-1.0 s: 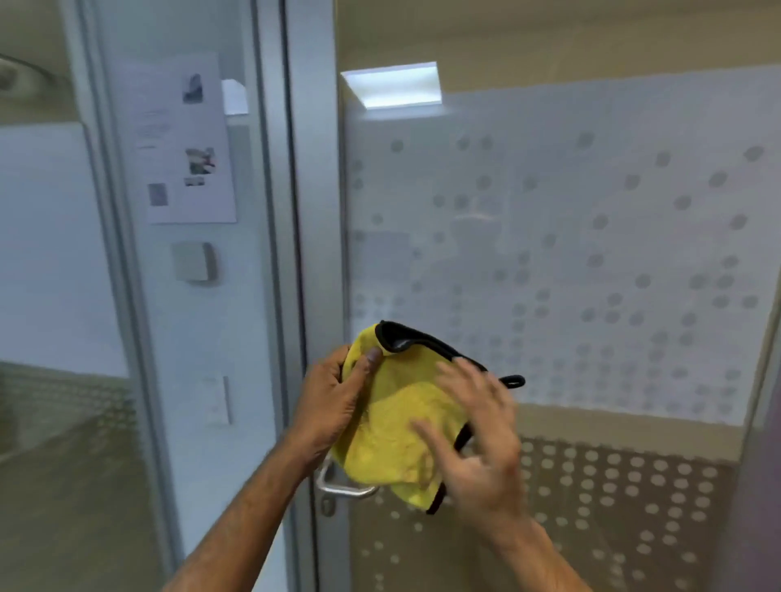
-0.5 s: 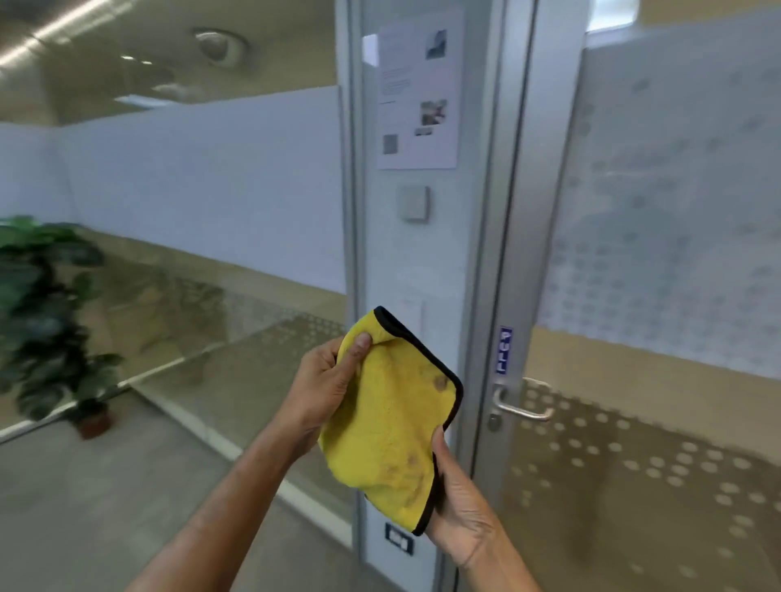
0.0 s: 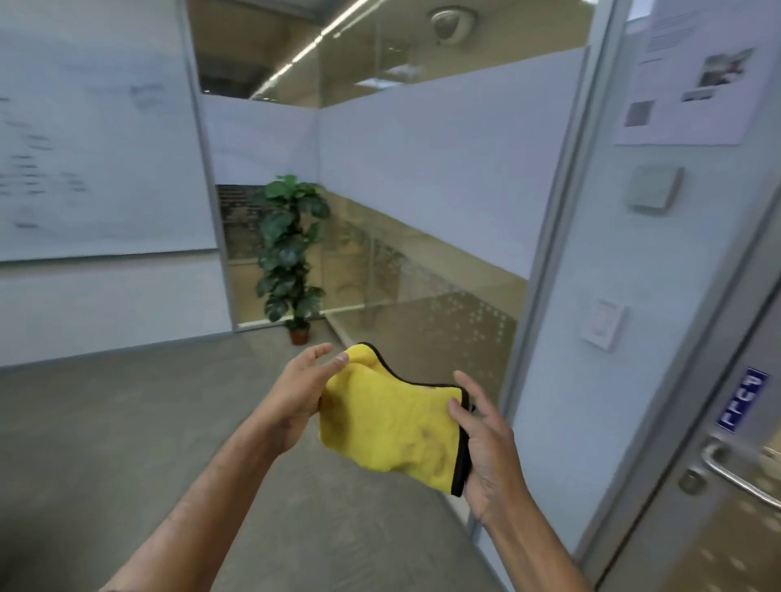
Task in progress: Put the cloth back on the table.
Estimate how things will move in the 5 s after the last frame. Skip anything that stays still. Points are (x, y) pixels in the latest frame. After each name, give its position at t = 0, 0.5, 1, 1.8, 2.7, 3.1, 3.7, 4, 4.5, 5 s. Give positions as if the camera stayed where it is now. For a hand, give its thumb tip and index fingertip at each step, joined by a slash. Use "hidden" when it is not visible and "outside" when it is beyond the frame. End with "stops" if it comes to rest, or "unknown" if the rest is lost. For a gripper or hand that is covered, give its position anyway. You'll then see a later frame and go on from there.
yellow cloth with black trim: (393, 421) (224, 467) outside outside outside outside outside outside outside outside
left hand: (354, 357)/(339, 344) (151, 501)/(166, 426) outside outside outside outside outside outside outside outside
right hand: (445, 405)/(452, 375) (262, 453)/(276, 400) outside outside outside outside outside outside outside outside

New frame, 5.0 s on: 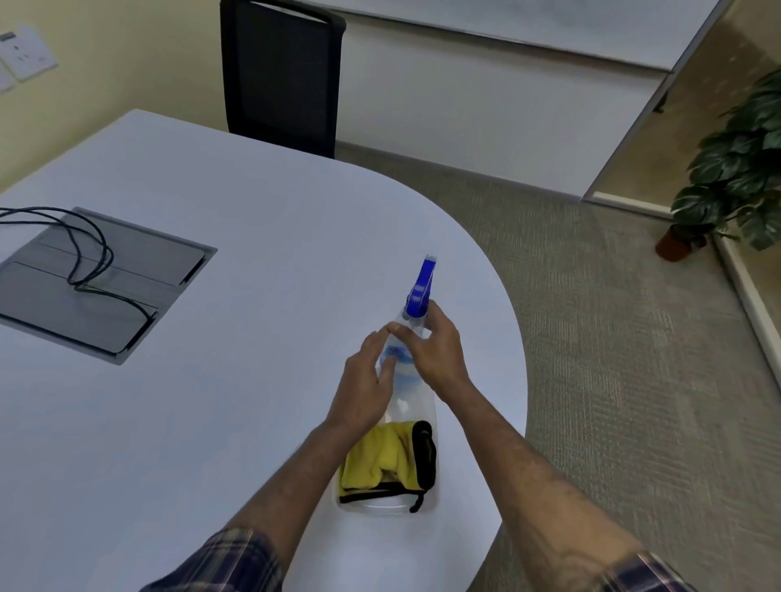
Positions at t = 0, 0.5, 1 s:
spray bottle with blue nozzle: (409, 327) (396, 337) (393, 376)
left hand: (394, 352)/(391, 320) (380, 364)/(375, 327) (382, 388)/(381, 360)
right hand: (395, 325)/(409, 306) (375, 336)/(384, 315) (375, 373)/(384, 357)

